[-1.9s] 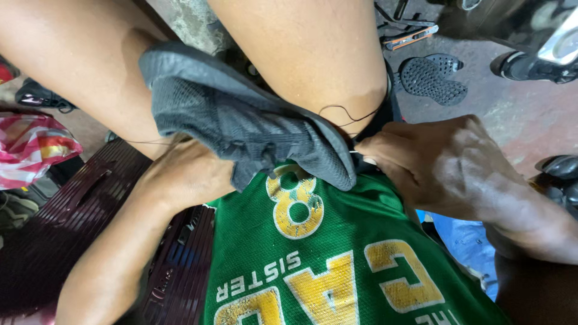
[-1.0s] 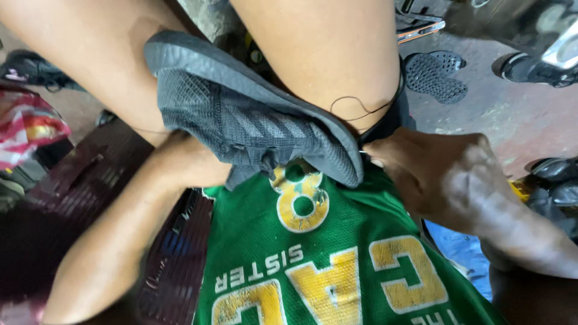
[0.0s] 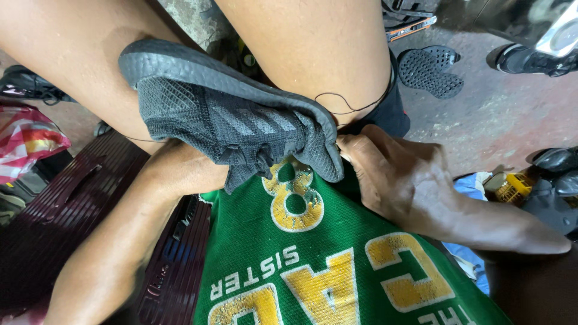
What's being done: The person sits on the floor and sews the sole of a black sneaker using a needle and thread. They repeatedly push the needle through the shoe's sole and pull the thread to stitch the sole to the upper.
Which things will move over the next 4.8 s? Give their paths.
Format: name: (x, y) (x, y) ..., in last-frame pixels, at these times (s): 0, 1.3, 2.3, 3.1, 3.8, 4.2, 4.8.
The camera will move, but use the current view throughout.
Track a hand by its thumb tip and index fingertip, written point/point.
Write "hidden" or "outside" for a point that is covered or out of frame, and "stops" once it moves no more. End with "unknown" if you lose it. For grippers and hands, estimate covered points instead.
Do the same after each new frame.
black sneaker with gray stripes: (237, 117) (247, 114) (246, 104) (233, 107) (245, 109) (241, 110) (265, 94)
stitching awl needle: (340, 147) (358, 148) hidden hidden hidden hidden hidden
black thread: (340, 105) (345, 106) (345, 103) (365, 109) (356, 194) (354, 189) (165, 143)
left hand: (258, 151)/(265, 134) (229, 149)/(240, 126) (360, 196)/(356, 161) (302, 168)/(348, 131) (364, 208)/(392, 102) (363, 204)/(383, 97) (278, 167)/(290, 130)
right hand: (358, 157)/(352, 138) (364, 153)/(371, 141) (390, 158)/(428, 144) (365, 188)/(368, 185) (496, 85)/(506, 72) (554, 111)/(561, 92) (430, 140)/(398, 121)

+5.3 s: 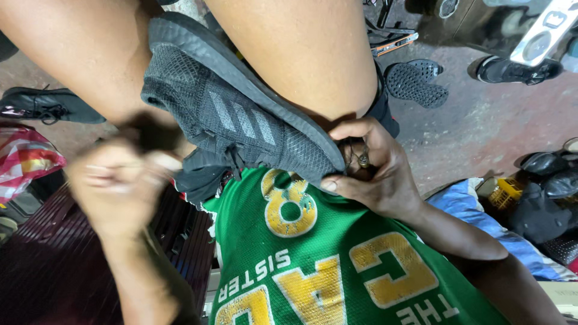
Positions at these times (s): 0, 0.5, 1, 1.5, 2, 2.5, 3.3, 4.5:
black sneaker with gray stripes: (242, 113) (245, 115) (239, 123) (237, 124) (238, 130) (243, 139) (222, 92) (207, 115)
stitching awl needle: (363, 159) (360, 156) (385, 159) (411, 161) (413, 126) (360, 110) (383, 146) (314, 193)
black thread: (133, 142) (129, 140) (127, 138) (179, 128) (246, 116) (335, 100) (366, 104) (126, 136)
left hand: (127, 148)/(123, 163) (114, 143)/(108, 134) (217, 154)/(221, 134) (206, 148)/(204, 158) (226, 161)/(221, 126) (210, 174)/(218, 146) (319, 169)/(314, 121) (288, 204)/(287, 181)
right hand: (327, 182)/(337, 136) (328, 188)/(335, 134) (366, 198)/(354, 124) (373, 170)/(373, 165) (408, 134)/(393, 147) (356, 137)/(359, 154) (424, 128)/(368, 140) (343, 199)/(315, 186)

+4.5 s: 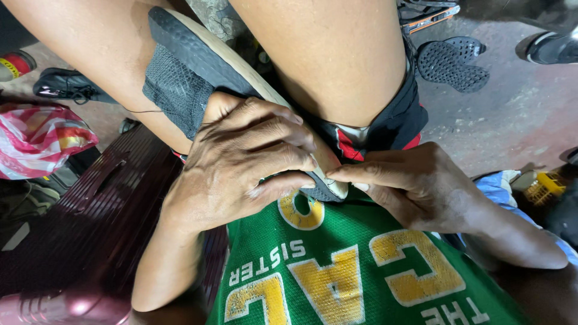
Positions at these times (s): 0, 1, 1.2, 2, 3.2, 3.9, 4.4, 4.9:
black sneaker with gray stripes: (226, 92) (217, 87) (218, 88) (233, 113) (257, 106) (249, 107) (254, 113) (270, 104)
stitching awl needle: (336, 178) (334, 181) (335, 179) hidden (342, 147) hidden hidden hidden
black thread: (144, 111) (144, 111) (144, 111) (144, 111) (144, 111) (144, 111) (144, 111) (188, 157)
left hand: (308, 189)/(308, 165) (307, 191)/(306, 169) (312, 184)/(311, 163) (274, 169)/(235, 147) (314, 173)/(294, 163) (314, 176)/(290, 146) (280, 163)/(291, 144) (172, 156)/(146, 130)
right hand: (368, 186)/(337, 171) (361, 191)/(336, 179) (374, 183)/(334, 170) (368, 177)/(340, 166) (376, 167)/(347, 149) (377, 175)/(399, 174) (365, 165)/(361, 160) (374, 146)/(363, 138)

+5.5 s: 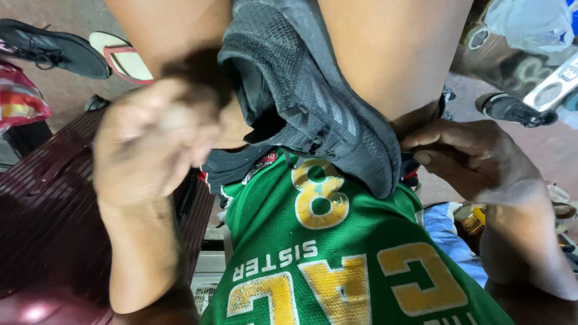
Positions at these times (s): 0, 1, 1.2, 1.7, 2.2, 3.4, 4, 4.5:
black sneaker with gray stripes: (318, 104) (284, 123) (283, 123) (279, 124) (286, 120) (288, 117) (289, 117) (308, 110)
black thread: (230, 147) (173, 112) (174, 112) (178, 114) (182, 117) (183, 116) (177, 117) hidden
left hand: (210, 107)/(218, 111) (275, 169)/(279, 149) (275, 166)/(277, 152) (265, 162)/(266, 153) (294, 164)/(301, 147) (280, 157)/(289, 143) (267, 155)/(275, 142) (243, 136)/(231, 127)
right hand: (421, 159)/(406, 150) (417, 182)/(423, 159) (411, 180)/(405, 163) (411, 184)/(400, 175) (389, 173)/(390, 157) (395, 168)/(402, 154) (387, 161)/(420, 159) (422, 162)/(412, 146)

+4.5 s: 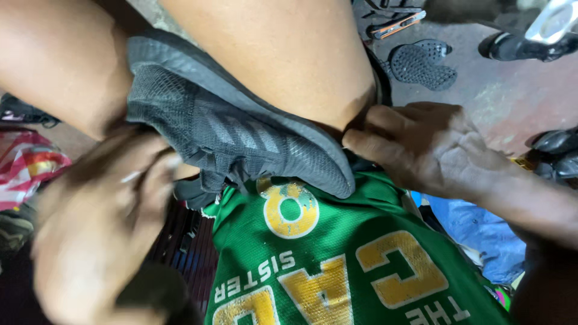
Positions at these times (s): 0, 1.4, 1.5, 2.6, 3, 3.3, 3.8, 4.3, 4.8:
black sneaker with gray stripes: (242, 122) (214, 102) (209, 104) (206, 103) (203, 106) (213, 104) (217, 109) (249, 125) (210, 99)
stitching awl needle: hidden hidden hidden (354, 138) (357, 144) (364, 144) (370, 143) (361, 140) (350, 139)
black thread: hidden (153, 147) (153, 149) (157, 154) (160, 160) (162, 157) (167, 159) (361, 131) (329, 140)
left hand: (175, 166)/(165, 159) (332, 169)/(330, 141) (327, 171)/(328, 141) (330, 179)/(323, 146) (327, 182)/(322, 143) (345, 170)/(346, 133) (356, 162)/(354, 140) (303, 117)/(317, 103) (314, 152)/(319, 131)
right hand: (378, 147)/(359, 134) (365, 148)/(362, 142) (369, 155)/(358, 146) (364, 160)/(392, 132) (390, 153)/(396, 133) (383, 155)/(389, 134) (382, 155)/(390, 133) (376, 134)/(378, 112) (375, 138)/(373, 137)

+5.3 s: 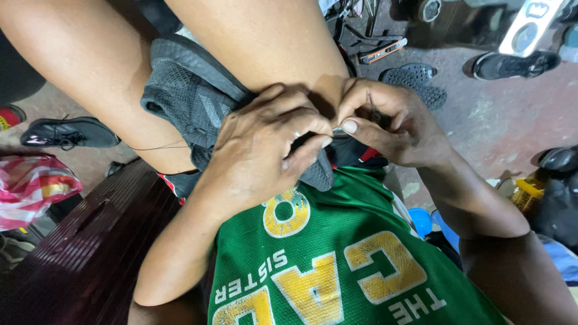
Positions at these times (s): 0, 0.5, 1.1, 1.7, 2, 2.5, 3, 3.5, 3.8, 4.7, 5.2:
black sneaker with gray stripes: (217, 104) (212, 104) (205, 98) (230, 117) (225, 118) (228, 114) (242, 113) (239, 114) (239, 114) (238, 118) (238, 124)
stitching awl needle: (341, 129) (337, 128) hidden hidden hidden hidden (400, 135) (354, 151) (353, 149) (388, 103) (417, 64)
black thread: (370, 104) (365, 101) (157, 152) (342, 196) (416, 77) (344, 186) (253, 164) (184, 147) (149, 139) (137, 134) (130, 128)
left hand: (324, 144)/(322, 130) (309, 143)/(307, 131) (275, 140)/(294, 92) (345, 209)/(344, 96) (339, 205)/(338, 97) (344, 190)/(338, 81) (182, 146)/(177, 138) (117, 151)/(97, 180) (61, 141)/(67, 152) (202, 152)/(191, 155) (194, 157)/(201, 129)
right hand: (345, 123)/(344, 125) (352, 130)/(356, 128) (353, 166)/(357, 165) (367, 95)/(372, 88) unknown

